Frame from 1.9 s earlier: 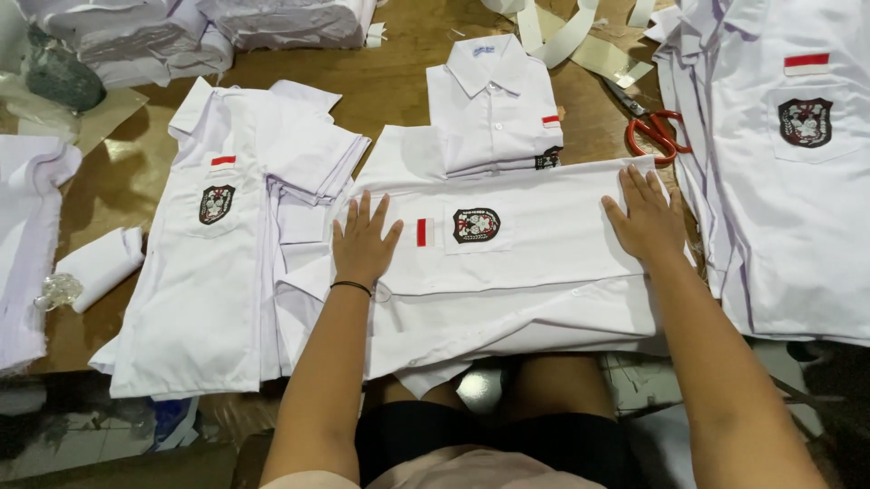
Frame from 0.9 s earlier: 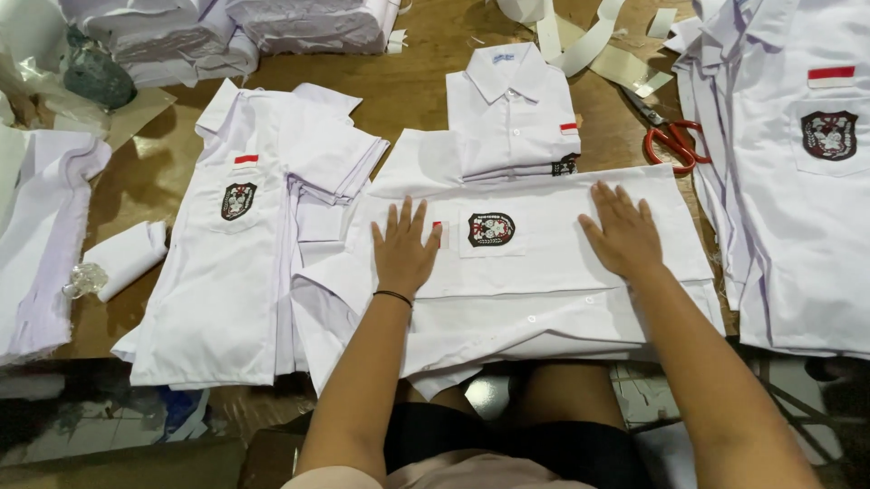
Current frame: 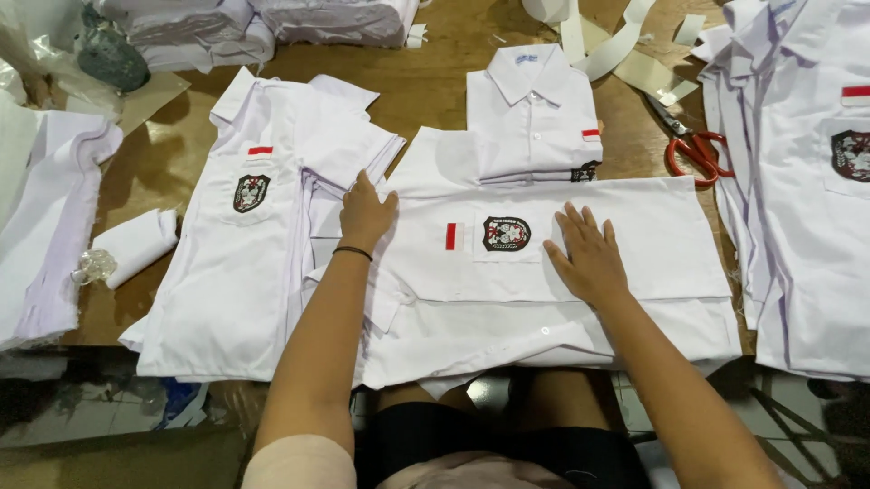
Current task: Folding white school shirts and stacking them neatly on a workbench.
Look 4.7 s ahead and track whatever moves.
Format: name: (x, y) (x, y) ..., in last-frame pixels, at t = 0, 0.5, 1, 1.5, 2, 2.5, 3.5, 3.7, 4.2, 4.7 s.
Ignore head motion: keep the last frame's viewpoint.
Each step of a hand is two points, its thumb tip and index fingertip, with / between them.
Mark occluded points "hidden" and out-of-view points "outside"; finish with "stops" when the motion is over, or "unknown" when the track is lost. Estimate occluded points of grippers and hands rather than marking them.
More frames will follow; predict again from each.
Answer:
left hand: (393, 195)/(363, 174) (411, 193)/(403, 174) (404, 186)/(394, 161) (396, 159)/(392, 166) (401, 167)/(400, 165) (404, 141)/(398, 165) (493, 238)/(488, 206) stops
right hand: (546, 243)/(559, 219) (546, 242)/(556, 219) (542, 239)/(553, 217) (540, 238)/(549, 214) (540, 234)/(550, 215) (541, 237)/(551, 216) (544, 238)/(553, 216) (538, 228)/(556, 208) (546, 224)/(559, 200) (640, 220)/(665, 199)

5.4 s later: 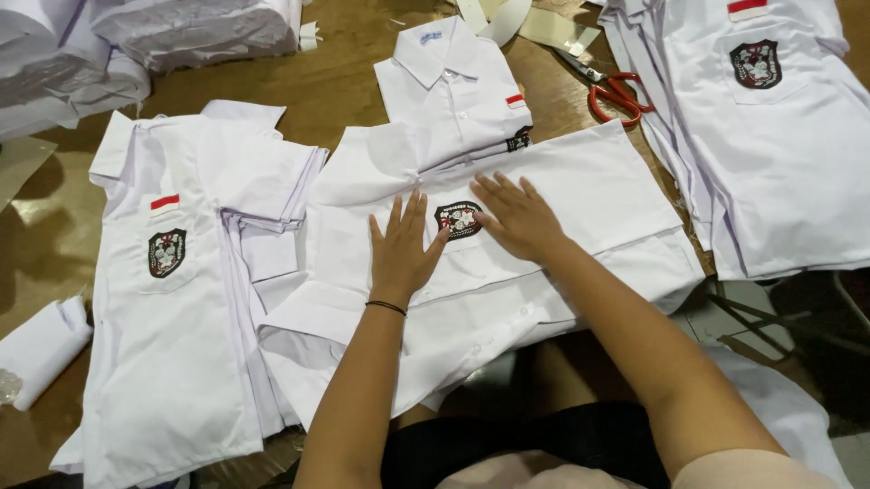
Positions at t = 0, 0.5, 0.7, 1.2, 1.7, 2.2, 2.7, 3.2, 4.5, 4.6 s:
left hand: (447, 228)/(425, 198) (448, 230)/(425, 200) (448, 231)/(425, 201) (441, 230)/(425, 200) (443, 229)/(425, 202) (389, 235)/(362, 210) (403, 231)/(380, 203) (484, 229)/(465, 198) (382, 226)/(368, 204) (381, 226)/(367, 204)
right hand: (471, 215)/(472, 189) (581, 177)/(592, 152) (547, 176)/(566, 150) (453, 218)/(454, 191) (581, 174)/(594, 151) (582, 175)/(594, 153) (581, 174)/(593, 152) (579, 177)/(593, 153) (398, 240)/(398, 209) (418, 229)/(418, 197)

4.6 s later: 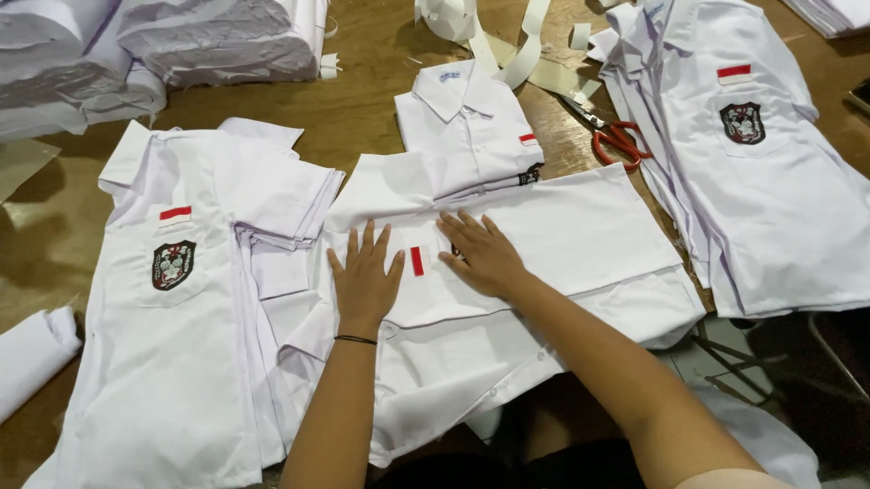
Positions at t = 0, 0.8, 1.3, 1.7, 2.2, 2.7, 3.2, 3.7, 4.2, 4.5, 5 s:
right hand: (438, 256)/(438, 225) (584, 207)/(594, 182) (487, 252)/(495, 222) (596, 220)/(609, 192) (487, 241)/(495, 214) (479, 247)/(484, 221) (597, 220)/(608, 196) (439, 268)/(443, 233) (509, 236)/(510, 214) (582, 217)/(590, 196) (500, 241)/(504, 219)

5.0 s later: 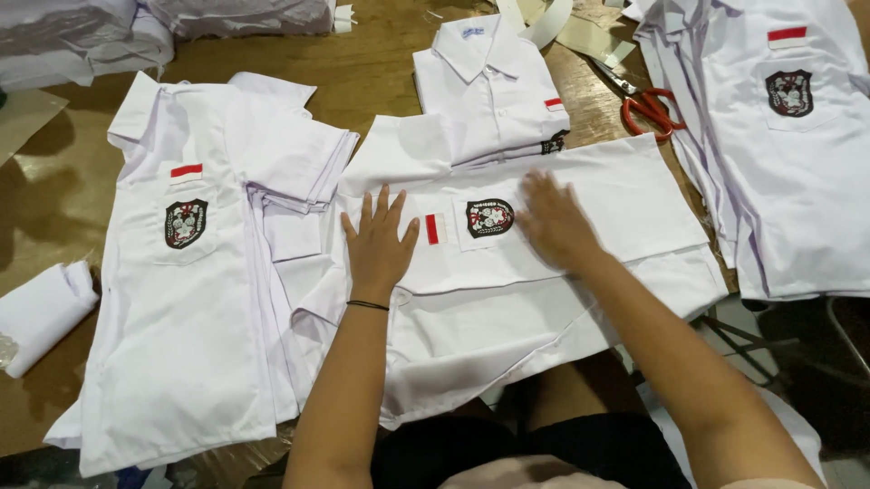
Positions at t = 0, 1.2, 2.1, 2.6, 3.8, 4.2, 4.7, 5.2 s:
white school shirt with crest and flag patch: (515, 258) (506, 264) (503, 265) (500, 267) (511, 259) stops
right hand: (517, 209)/(522, 186) (631, 160)/(636, 147) (643, 152)/(641, 142) (644, 142)/(642, 136) (606, 171)/(613, 150) (598, 172)/(616, 152) (452, 234)/(455, 201) (615, 179)/(633, 157)

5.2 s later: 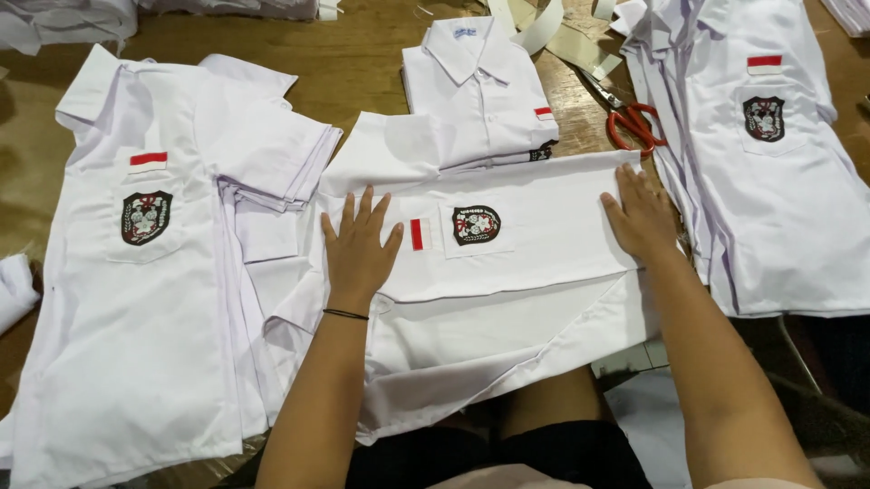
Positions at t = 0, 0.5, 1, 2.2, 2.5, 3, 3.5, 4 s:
left hand: (400, 224)/(387, 198) (401, 223)/(387, 197) (401, 222)/(387, 197) (609, 230)/(598, 197) (573, 224)/(561, 194) (461, 225)/(443, 195) (396, 226)/(377, 199) (509, 218)/(486, 189)
right hand: (602, 193)/(619, 172) (490, 218)/(499, 187) (471, 226)/(479, 191) (597, 205)/(612, 180) stops

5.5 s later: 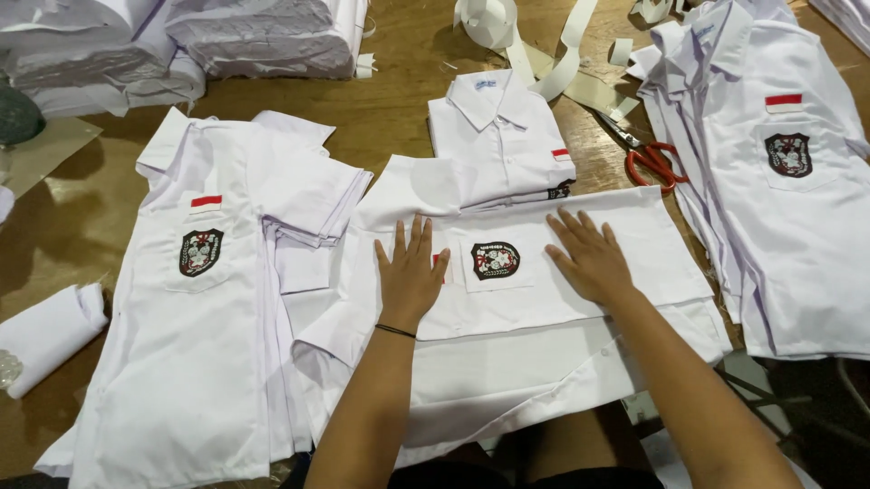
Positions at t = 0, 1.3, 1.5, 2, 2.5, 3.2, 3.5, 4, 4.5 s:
left hand: (446, 249)/(427, 223) (449, 249)/(429, 223) (451, 249)/(432, 223) (419, 262)/(397, 234) (367, 400)/(382, 370) (312, 455)/(340, 432) (318, 400)/(325, 392) (331, 352)/(320, 352) (507, 362)/(503, 327)
right hand: (544, 246)/(548, 221) (606, 235)/(614, 210) (620, 232)/(629, 209) (624, 230)/(630, 210) (642, 240)/(633, 228) (673, 326)/(667, 304) (677, 324)/(674, 302) (713, 299)/(702, 287) (555, 321)/(559, 301)

